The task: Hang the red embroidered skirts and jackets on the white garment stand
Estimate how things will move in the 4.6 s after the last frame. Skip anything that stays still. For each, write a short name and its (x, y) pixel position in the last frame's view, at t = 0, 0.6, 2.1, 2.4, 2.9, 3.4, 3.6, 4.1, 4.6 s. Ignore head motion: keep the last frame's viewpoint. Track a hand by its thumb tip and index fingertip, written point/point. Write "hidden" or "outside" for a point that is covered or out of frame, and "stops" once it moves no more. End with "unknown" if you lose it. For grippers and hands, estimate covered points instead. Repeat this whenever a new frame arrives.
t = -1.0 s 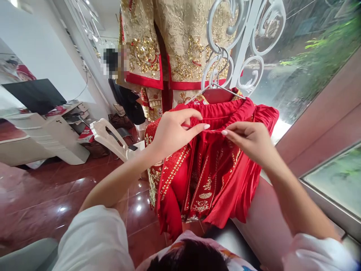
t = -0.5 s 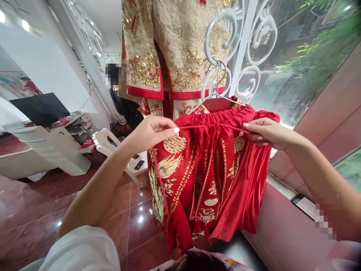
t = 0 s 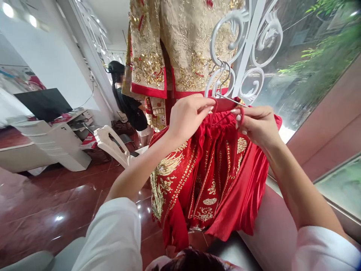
red embroidered drawstring skirt: (212, 172) (212, 171) (215, 172) (214, 171) (211, 171) (213, 174) (212, 172) (214, 166) (220, 163)
left hand: (210, 106)/(213, 107) (219, 113)/(213, 114) (199, 119)/(196, 127) (200, 130)/(191, 137) (200, 135)/(188, 143) (207, 104)/(206, 125) (204, 99)/(196, 121) (205, 107)/(192, 121) (206, 120)/(206, 112)
right hand: (237, 118)/(232, 114) (222, 112)/(217, 106) (241, 125)/(247, 129) (234, 135)/(256, 138) (243, 139)/(266, 139) (250, 103)/(234, 112) (249, 98)/(246, 115) (242, 110)/(248, 117) (253, 142)/(255, 143)

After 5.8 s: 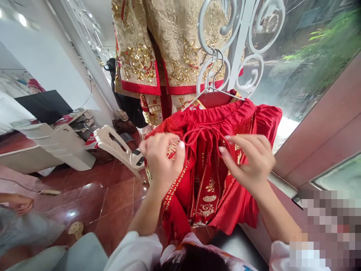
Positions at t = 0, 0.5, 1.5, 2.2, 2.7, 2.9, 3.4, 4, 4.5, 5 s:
red embroidered drawstring skirt: (209, 166) (210, 165) (212, 170) (206, 172) (206, 172) (206, 171) (214, 173) (206, 167) (208, 163) (210, 161)
left hand: (185, 140)/(182, 136) (200, 166)/(200, 175) (192, 140)/(190, 139) (137, 132)/(131, 138) (153, 149)/(146, 149) (150, 143)/(146, 151) (148, 141)/(148, 144) (174, 172)/(165, 166) (171, 210)/(171, 195) (164, 257)/(167, 250)
right hand: (222, 147)/(224, 140) (207, 127)/(205, 129) (237, 134)/(235, 132) (275, 119)/(268, 120) (256, 133)/(261, 131) (242, 141)/(243, 143) (292, 124)/(292, 128) (259, 167)/(253, 166) (255, 165)/(255, 162) (222, 181)/(222, 175)

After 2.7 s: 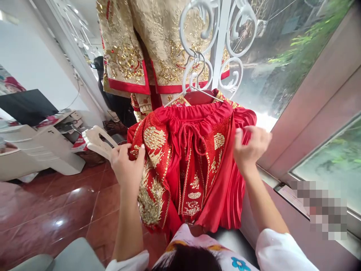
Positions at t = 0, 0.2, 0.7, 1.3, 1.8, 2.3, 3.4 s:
red embroidered drawstring skirt: (193, 166) (193, 164) (199, 165) (195, 162) (197, 158) (199, 157) (201, 152)
left hand: (141, 145)/(135, 146) (139, 140)/(135, 148) (137, 138)/(137, 142) (163, 168)/(155, 162) (161, 204)/(162, 191) (155, 249)/(158, 244) (187, 180)/(182, 178)
right hand: (235, 128)/(241, 127) (225, 136)/(227, 138) (263, 119)/(265, 123) (242, 160)/(238, 160) (239, 158)/(239, 155) (210, 175)/(211, 170) (203, 175)/(202, 174)

